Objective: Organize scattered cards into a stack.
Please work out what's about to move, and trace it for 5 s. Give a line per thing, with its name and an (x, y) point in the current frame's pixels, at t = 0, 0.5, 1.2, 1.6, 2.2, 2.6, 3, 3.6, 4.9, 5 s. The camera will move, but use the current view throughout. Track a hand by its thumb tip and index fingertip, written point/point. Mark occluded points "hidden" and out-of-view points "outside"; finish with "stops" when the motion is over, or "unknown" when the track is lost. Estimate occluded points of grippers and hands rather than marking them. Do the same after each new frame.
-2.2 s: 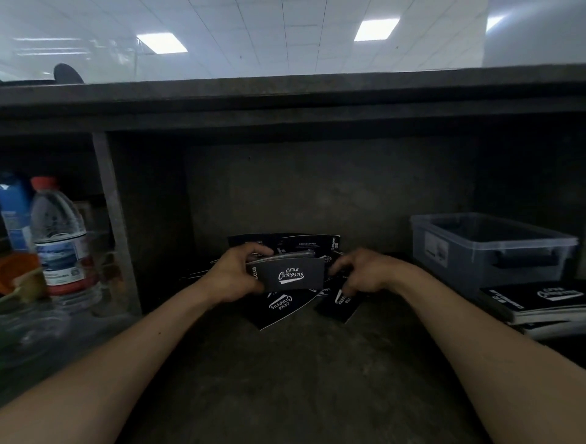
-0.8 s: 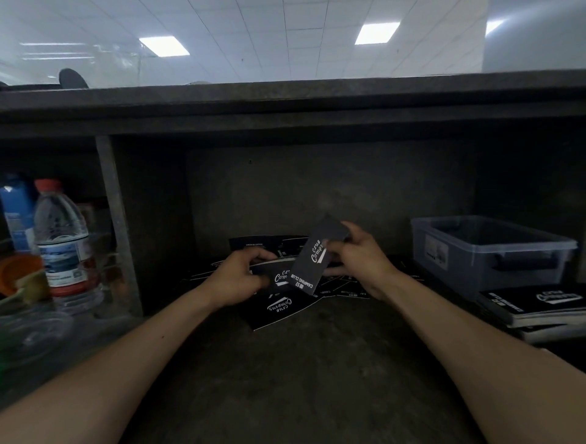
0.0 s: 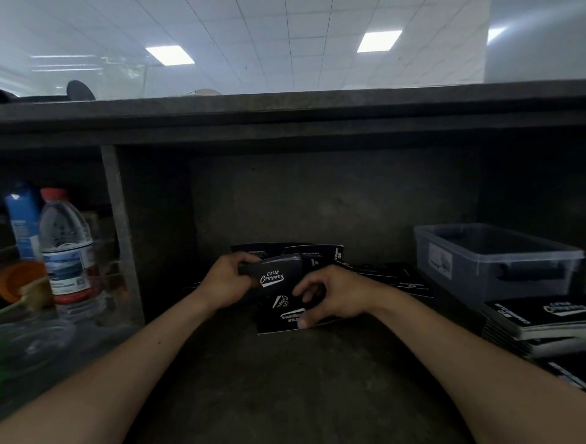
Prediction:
stack of black cards: (273, 276) (279, 278) (273, 280) (261, 268) (271, 273) (279, 279) (284, 278) (279, 279) (274, 282) (274, 283)
black card: (293, 316) (321, 270) (300, 271) hidden hidden hidden hidden hidden hidden hidden
black card: (280, 300) (280, 300) (280, 300) (273, 305) (305, 310) (308, 312) (292, 277) hidden hidden hidden
left hand: (256, 283)/(261, 265) (261, 285)/(273, 266) (277, 283)/(275, 268) (239, 273)/(251, 257) (249, 283)/(261, 267) (256, 281)/(273, 265) (264, 277)/(273, 260) (259, 283)/(268, 266) (264, 284)/(263, 270) (263, 285)/(264, 270)
right hand: (298, 324)/(291, 295) (323, 271)/(327, 226) (308, 272)/(315, 263) (278, 308)/(284, 289) (308, 324)/(314, 299) (320, 323)/(309, 297) (328, 277)/(326, 258) (324, 311)/(351, 291) (317, 304)/(331, 292) (319, 306)/(343, 292)

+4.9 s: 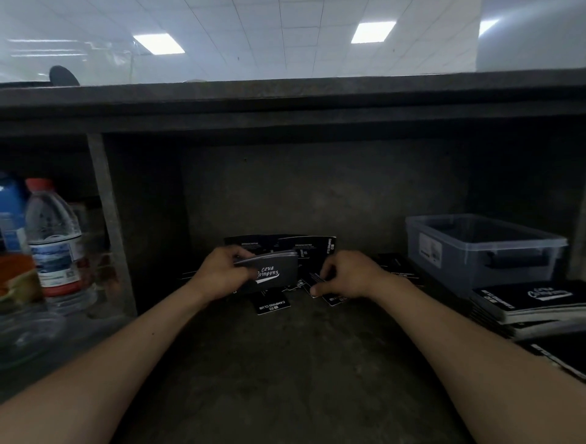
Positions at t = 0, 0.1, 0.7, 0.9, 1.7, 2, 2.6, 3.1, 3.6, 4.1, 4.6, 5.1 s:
stack of black cards: (267, 273) (267, 273) (272, 274) (270, 273) (282, 276) (282, 275) (276, 272) (280, 275) (285, 277) (288, 277) (281, 277) (283, 274)
black card: (331, 290) (338, 295) (333, 295) (301, 294) (284, 303) (283, 299) hidden hidden hidden hidden hidden hidden
black card: hidden hidden hidden hidden hidden hidden (333, 286) (313, 302) (298, 307) hidden hidden hidden
black card: hidden hidden hidden hidden hidden hidden hidden hidden hidden (328, 295) (311, 297) (325, 296)
left hand: (257, 274)/(256, 260) (256, 275)/(257, 261) (258, 277)/(265, 259) (260, 277)/(264, 259) (264, 266)/(277, 262) (266, 266)/(279, 257) (262, 286)/(267, 251) (263, 283)/(272, 255) (282, 308)/(281, 259) (271, 268)/(282, 259) (274, 271)/(279, 258) (259, 279)/(276, 257)
right hand: (309, 293)/(324, 282) (311, 296)/(336, 281) (348, 295)/(322, 284) (336, 301)/(320, 280) (317, 307)/(312, 288) (313, 300)/(313, 292) (351, 281)/(329, 275) (336, 303)/(323, 281) (327, 315)/(317, 291) (323, 271)/(327, 270) (342, 298)/(328, 288) (354, 287)/(322, 281)

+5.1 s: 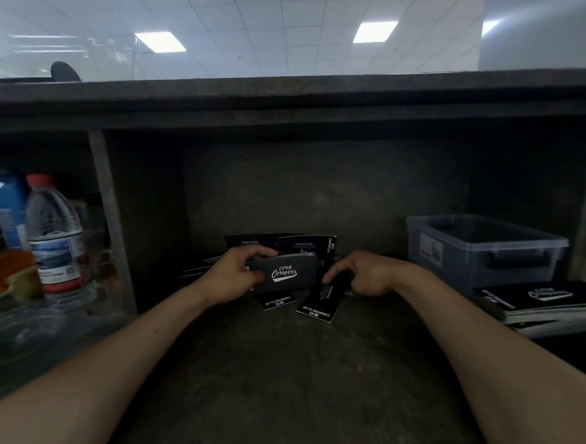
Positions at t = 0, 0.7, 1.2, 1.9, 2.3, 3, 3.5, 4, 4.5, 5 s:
black card: (325, 295) (306, 303) (301, 300) (297, 301) hidden hidden hidden hidden hidden hidden
black card: hidden hidden hidden hidden (345, 281) (343, 293) (322, 303) (350, 279) (304, 273) hidden
black card: hidden hidden hidden hidden hidden hidden hidden (327, 294) (327, 294) (359, 292)
left hand: (259, 277)/(276, 255) (275, 283)/(279, 256) (264, 286)/(277, 257) (263, 279)/(278, 258) (261, 278)/(278, 256) (260, 273)/(271, 252) (263, 275)/(274, 254) (263, 277)/(274, 256) (287, 279)/(279, 256) (258, 271)/(274, 256)
right hand: (354, 286)/(322, 280) (331, 303)/(320, 285) (325, 304)/(316, 283) (324, 308)/(316, 291) (347, 265)/(329, 256) (343, 306)/(330, 279) (340, 312)/(325, 291) (330, 257)/(333, 253) (322, 286)/(309, 265) (326, 284)/(318, 267)

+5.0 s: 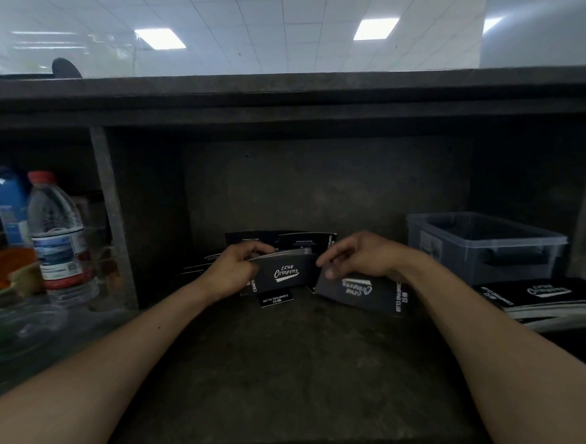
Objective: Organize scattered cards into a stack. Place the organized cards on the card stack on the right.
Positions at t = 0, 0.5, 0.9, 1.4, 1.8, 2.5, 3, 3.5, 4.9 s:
stack of black cards: (285, 272) (284, 274) (290, 272) (286, 264) (361, 250) (515, 287) (536, 280) stops
black card: (359, 288) (310, 249) hidden hidden hidden hidden hidden hidden hidden
left hand: (259, 268)/(275, 253) (261, 269)/(273, 255) (269, 281)/(277, 254) (273, 273)/(274, 252) (324, 251)/(326, 237) (448, 266)/(441, 266) (253, 257)/(226, 245) (265, 268)/(254, 247) (258, 268)/(255, 222)
right hand: (327, 281)/(318, 264) (332, 240)/(328, 226) (305, 284)/(311, 242) (304, 265)/(306, 249) (400, 233)/(402, 210) (528, 260)/(526, 228) (305, 261)/(331, 243) (318, 262)/(328, 252) (307, 315)/(295, 290)

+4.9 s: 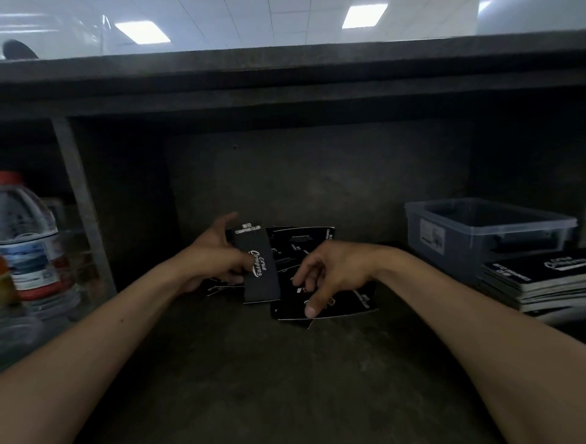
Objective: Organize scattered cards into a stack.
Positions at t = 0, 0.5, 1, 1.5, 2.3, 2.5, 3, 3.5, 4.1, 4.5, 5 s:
stack of black cards: (257, 264) (255, 240) (269, 244) (265, 256) (268, 258) (283, 258) (268, 251) (270, 256) (253, 247) (261, 262) (248, 241)
black card: (323, 303) (298, 236) (271, 245) hidden hidden hidden hidden hidden hidden hidden hidden
black card: hidden (306, 298) (306, 298) (349, 277) (316, 241) (299, 260) hidden hidden hidden hidden hidden
black card: hidden hidden hidden (304, 280) (304, 280) (304, 280) (336, 286) (334, 254) hidden hidden hidden
black card: hidden hidden hidden hidden hidden hidden (292, 285) (292, 285) (304, 293) (300, 251) hidden
left hand: (251, 266)/(246, 217) (246, 246)/(239, 230) (251, 250)/(262, 239) (238, 260)/(252, 250) (247, 250)/(263, 249) (273, 261)/(274, 253) (245, 258)/(258, 251) (245, 261)/(263, 256) (232, 251)/(246, 239) (247, 262)/(265, 254) (223, 253)/(239, 237)
right hand: (305, 315)/(292, 288) (317, 228)/(322, 209) (287, 256)/(325, 257) (323, 271)/(337, 261) (327, 248)/(323, 230) (304, 265)/(317, 238) (324, 287)/(317, 272) (333, 241)/(331, 227) (308, 306)/(303, 271) (312, 251)/(318, 218) (309, 273)/(303, 262)

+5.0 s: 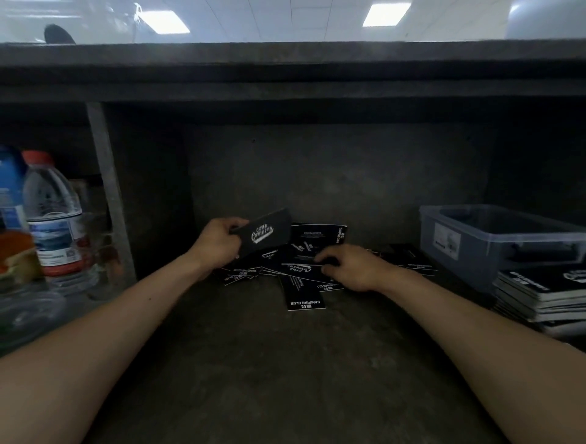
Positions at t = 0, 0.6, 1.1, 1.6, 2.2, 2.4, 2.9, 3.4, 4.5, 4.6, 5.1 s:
stack of black cards: (262, 233) (278, 250) (294, 255) (274, 249) (268, 260) (290, 257) (272, 250) (285, 254) stops
black card: (300, 268) (326, 249) (301, 254) hidden hidden hidden hidden hidden hidden hidden hidden
black card: hidden hidden hidden (339, 264) (316, 247) (295, 261) hidden hidden hidden hidden hidden
black card: hidden (309, 283) (309, 283) (309, 283) (309, 283) (309, 283) (332, 283) (298, 252) hidden hidden hidden
black card: (302, 293) (302, 293) (302, 293) (302, 293) (302, 293) (302, 293) (302, 293) (302, 293) (316, 312) (319, 304) (333, 298)
left hand: (238, 244)/(254, 230) (252, 254)/(270, 245) (277, 267)/(285, 243) (253, 252)/(265, 243) (272, 246)/(284, 237) (282, 258)/(284, 241) (258, 251)/(267, 237) (275, 263)/(280, 238) (261, 255)/(273, 239) (262, 255)/(275, 240) (261, 256)/(279, 237)
right hand: (321, 269)/(315, 258) (335, 247)/(321, 226) (311, 260)/(318, 254) (333, 271)/(336, 265) (326, 239)/(333, 230) (312, 271)/(321, 254) (323, 284)/(317, 272) (303, 258)/(317, 248) (290, 300)/(304, 281) (297, 295)/(321, 279) (346, 308)/(320, 284)

